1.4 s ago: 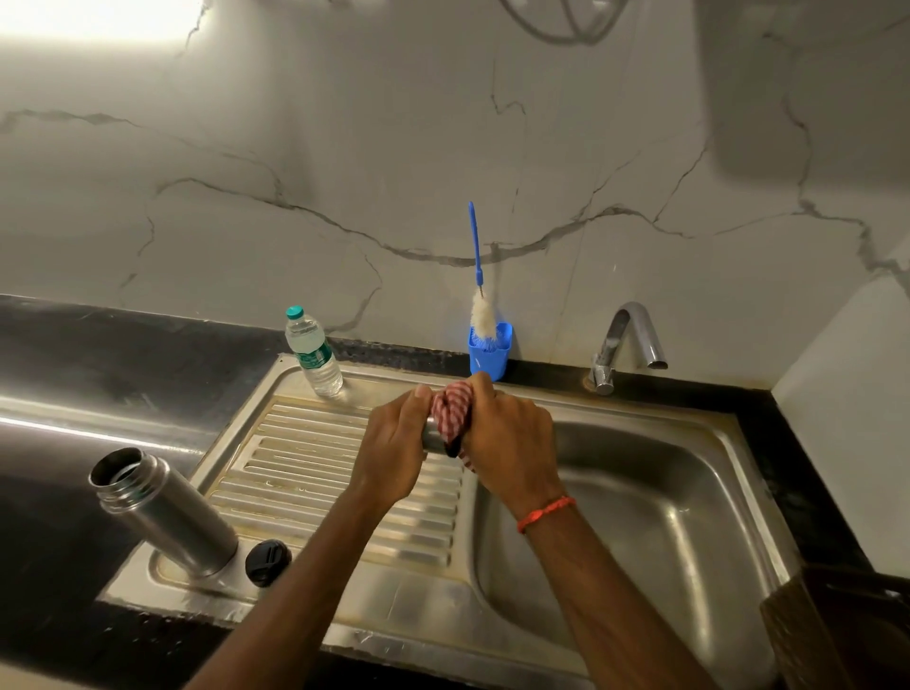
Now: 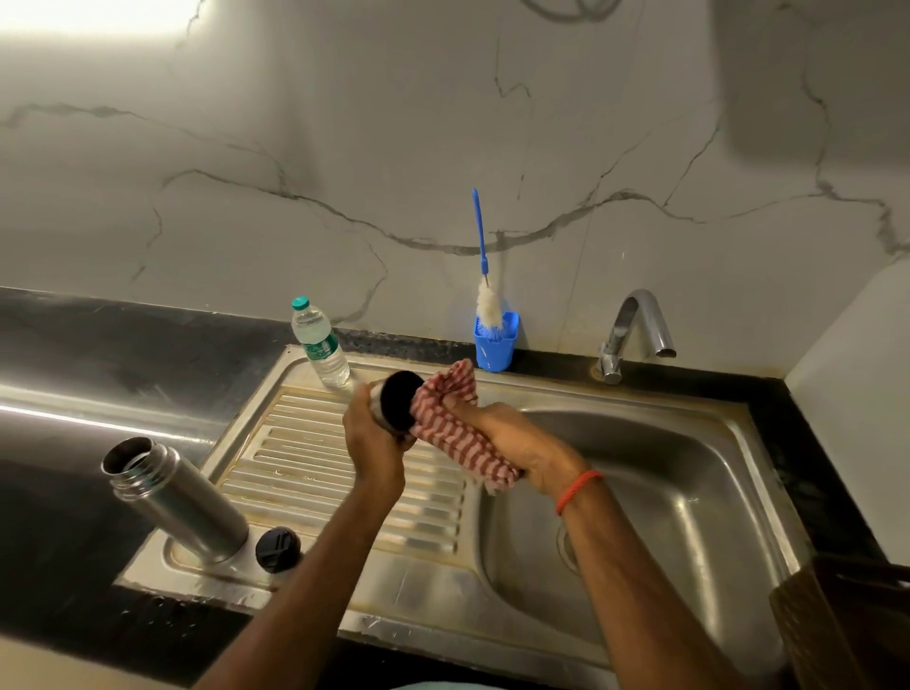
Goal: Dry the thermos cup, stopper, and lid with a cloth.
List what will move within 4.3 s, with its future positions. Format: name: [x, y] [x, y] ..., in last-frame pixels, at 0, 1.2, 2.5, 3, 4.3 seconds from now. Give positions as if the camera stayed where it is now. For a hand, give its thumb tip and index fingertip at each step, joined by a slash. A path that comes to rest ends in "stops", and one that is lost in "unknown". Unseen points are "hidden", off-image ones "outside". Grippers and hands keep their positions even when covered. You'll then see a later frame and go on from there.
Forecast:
red checkered cloth: [458, 424] [466, 411] [444, 427] [454, 428] [463, 495]
steel thermos cup lid: [395, 403] [351, 508] [344, 568] stops
left hand: [364, 384]/[398, 386] [368, 527]/[357, 474] [431, 404]/[437, 405] [435, 402]/[439, 385] [426, 426]/[495, 459]
right hand: [449, 394]/[447, 436] [461, 387]/[441, 401] [434, 409]/[444, 381] [469, 416]/[488, 416] [456, 494]/[479, 469]

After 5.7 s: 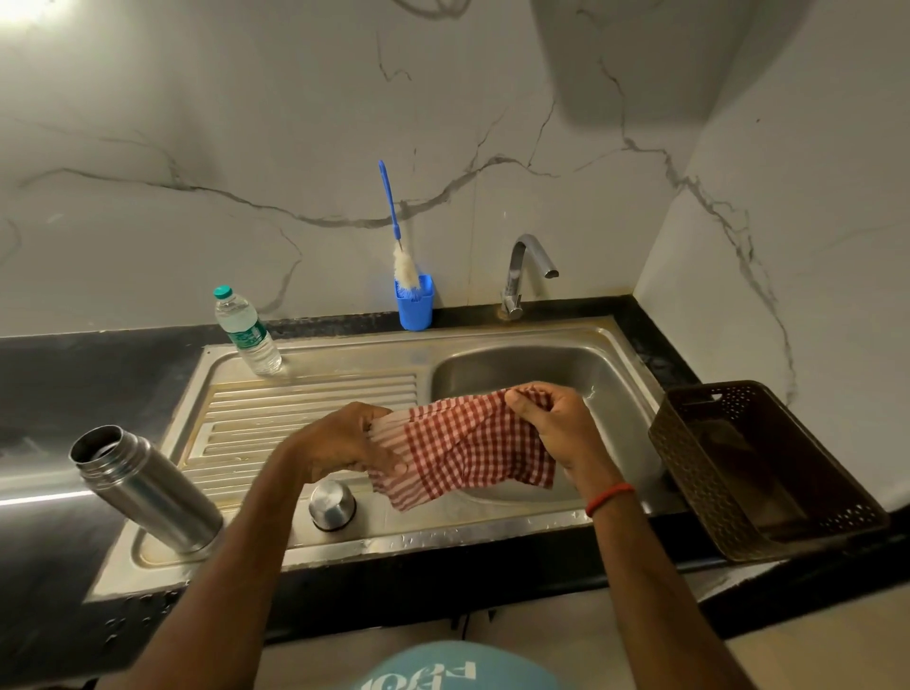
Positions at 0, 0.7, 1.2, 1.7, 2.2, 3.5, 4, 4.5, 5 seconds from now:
red checkered cloth: [462, 445] [505, 452] [484, 419] [502, 425] [487, 424] [601, 405] [689, 452] [724, 469] [724, 469]
left hand: [403, 473]/[409, 445] [457, 461]/[465, 441] [429, 413]/[451, 417] [452, 427]/[453, 418] [463, 406]/[469, 406] [572, 328]/[588, 351] [667, 372]/[653, 369] [618, 362]/[605, 341] [497, 337]/[471, 320]
right hand: [509, 391]/[506, 396] [532, 419]/[560, 374] [526, 365]/[516, 348] [551, 359]/[549, 337] [518, 360]/[523, 358] [645, 371]/[645, 356] [726, 431]/[722, 411] [649, 357]/[654, 349] [502, 349]/[501, 330]

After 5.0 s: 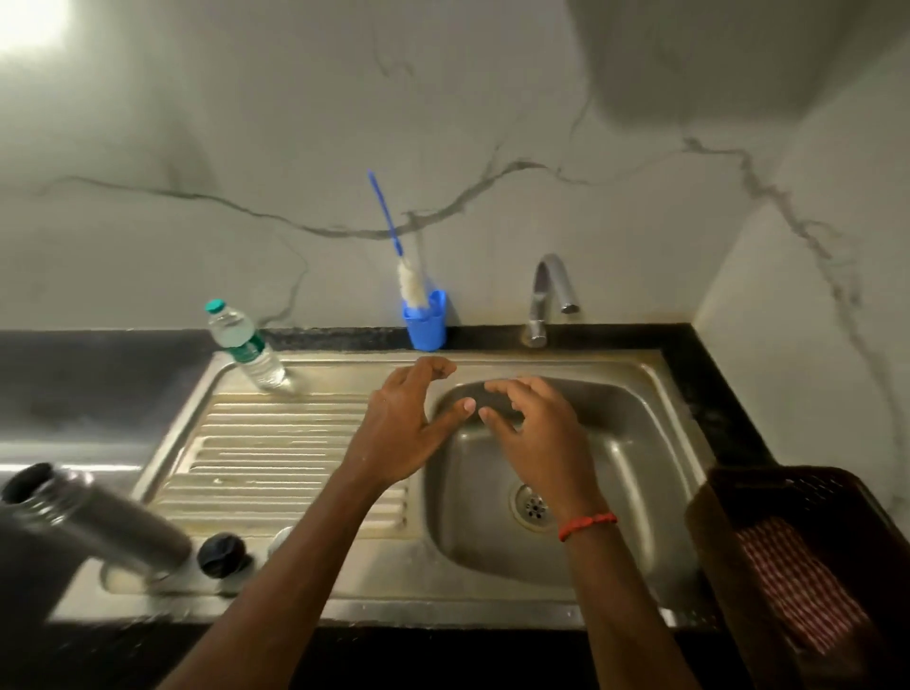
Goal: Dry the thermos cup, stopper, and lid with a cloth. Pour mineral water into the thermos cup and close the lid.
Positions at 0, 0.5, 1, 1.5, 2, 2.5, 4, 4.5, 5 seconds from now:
clear plastic water bottle: [247, 346] [247, 346] [247, 346] [247, 346] [256, 353] [262, 331] [379, 455] [389, 462] [433, 456]
teal bottle cap: [215, 306] [215, 306] [215, 306] [215, 306] [217, 307] [199, 277] [316, 393] [313, 409] [353, 501]
left hand: [473, 398]/[452, 367] [352, 367]/[319, 335] [282, 328]/[246, 312] [239, 311]/[195, 306] [229, 305]/[222, 302] [215, 273]/[216, 273] [303, 393]/[325, 372] [341, 398]/[321, 410] [350, 453]/[343, 457]
right hand: [486, 408]/[490, 381] [366, 407]/[376, 347] [294, 376]/[297, 324] [254, 362]/[258, 320] [254, 361]/[259, 323] [239, 338]/[253, 279] [302, 485]/[331, 416] [310, 503]/[341, 422] [363, 490]/[395, 420]

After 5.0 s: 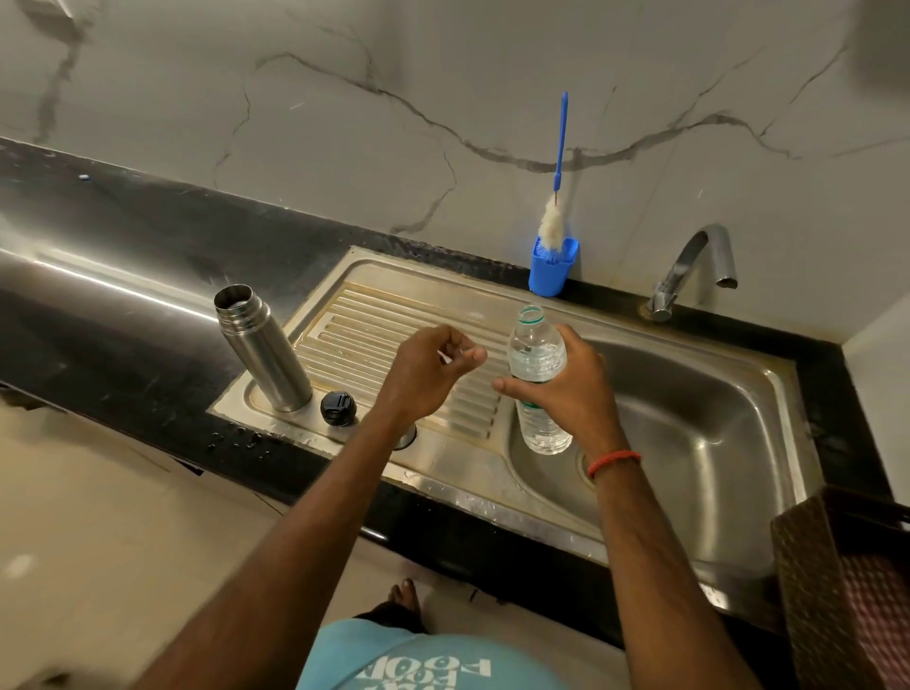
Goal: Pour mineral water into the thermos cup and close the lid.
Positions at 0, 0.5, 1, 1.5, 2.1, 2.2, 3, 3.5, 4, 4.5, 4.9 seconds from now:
clear plastic water bottle: [540, 384] [547, 393] [540, 386] [452, 325] [353, 282] [341, 287] [479, 280] [659, 309] [743, 315] [746, 308] [762, 315]
teal bottle cap: [469, 395] [464, 455] [461, 464] stops
steel thermos flask: [264, 350] [264, 350] [264, 350] [264, 350] [264, 350] [267, 353] [369, 291] [531, 334] [582, 356] [584, 365] [590, 372]
left hand: [481, 352]/[471, 354] [462, 459]/[467, 438] [471, 394]/[459, 378] [358, 266]/[346, 259] [268, 325]/[229, 279] [273, 341]/[244, 300] [383, 272]/[360, 235] [565, 335]/[544, 280] [619, 362]/[606, 301] [618, 373]/[612, 313] [624, 382]/[619, 322]
right hand: [491, 383]/[529, 335] [504, 396]/[537, 351] [503, 384]/[542, 330] [418, 331]/[454, 275] [336, 294]/[365, 238] [327, 298]/[355, 242] [451, 281]/[482, 237] [608, 299]/[643, 252] [680, 311]/[725, 251] [682, 330]/[730, 262] [704, 338]/[739, 266]

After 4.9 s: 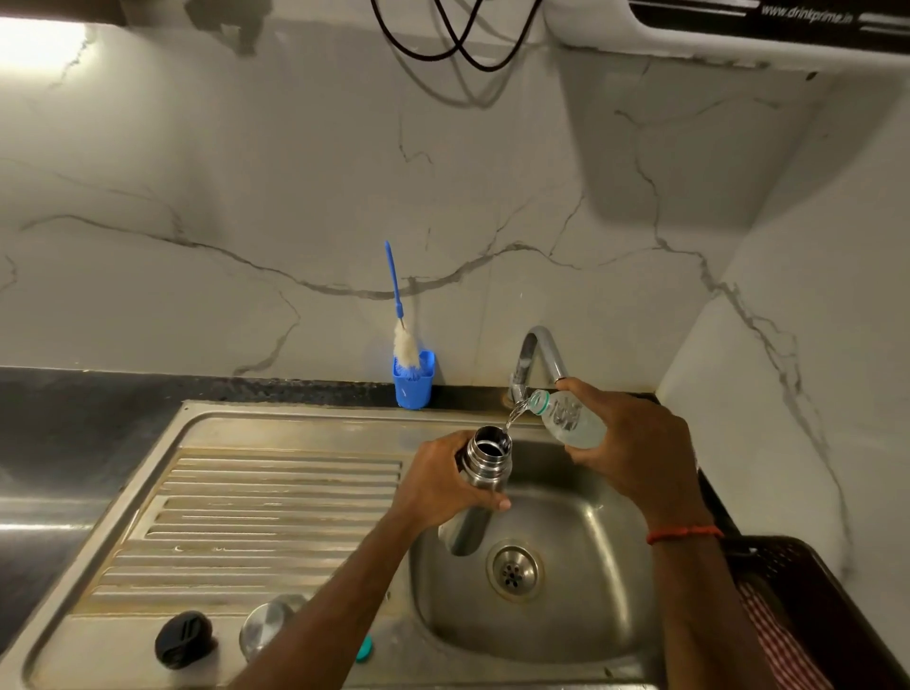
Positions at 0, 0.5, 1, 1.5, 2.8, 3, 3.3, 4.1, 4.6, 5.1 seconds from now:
clear plastic water bottle: [597, 428] [620, 421] [626, 414] [632, 406] [654, 393] [656, 388] [661, 386] [665, 375] [673, 371] [674, 367]
steel thermos flask: [475, 492] [475, 505] [471, 511] [467, 516] [467, 525] [465, 525] [464, 526] [458, 534] stops
left hand: [507, 504]/[487, 440] [507, 517]/[490, 452] [502, 523]/[488, 457] [497, 529]/[481, 467] [492, 537]/[482, 484] [490, 538]/[481, 487] [488, 539]/[479, 485] [481, 547]/[473, 496] stops
right hand: [560, 449]/[567, 381] [572, 435]/[578, 373] [581, 431]/[588, 364] [592, 423]/[595, 360] [614, 401]/[605, 348] [621, 399]/[608, 345] [623, 398]/[611, 342] [627, 384]/[614, 329] [635, 377]/[616, 322] [640, 373]/[617, 318]

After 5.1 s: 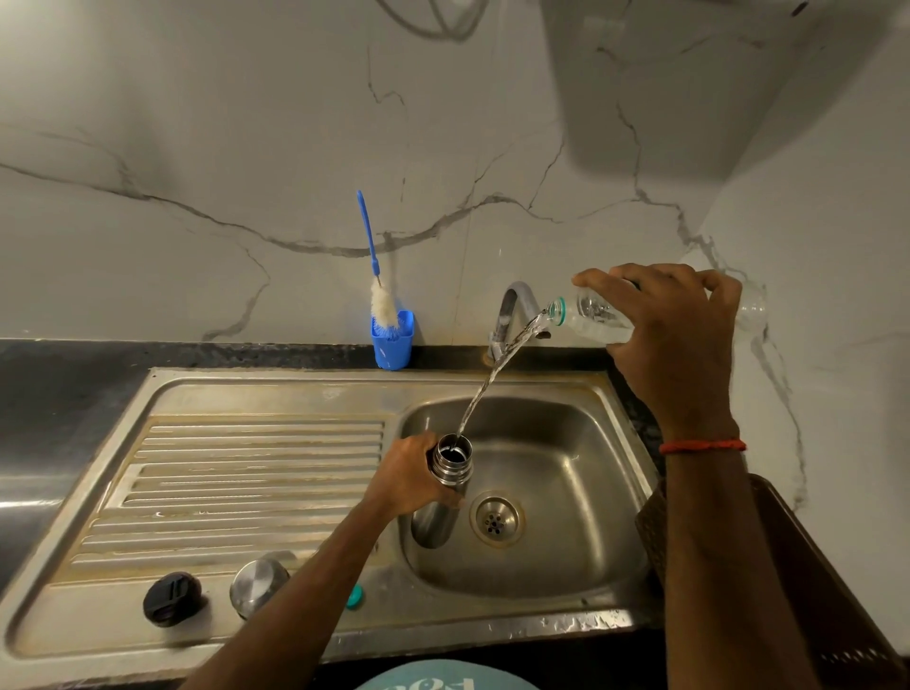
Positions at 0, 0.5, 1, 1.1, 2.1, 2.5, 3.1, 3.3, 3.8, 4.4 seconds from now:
clear plastic water bottle: [654, 313] [653, 307] [655, 303] [655, 303] [663, 296] [665, 293] [669, 286] [671, 284] [654, 287] [519, 365]
right hand: [620, 321]/[599, 265] [621, 316]/[597, 262] [622, 313]/[596, 260] [621, 313]/[595, 260] [622, 307]/[595, 255] [621, 301]/[595, 254] [615, 297]/[599, 252] [616, 296]/[597, 252] [609, 298]/[572, 268] [489, 412]/[465, 391]

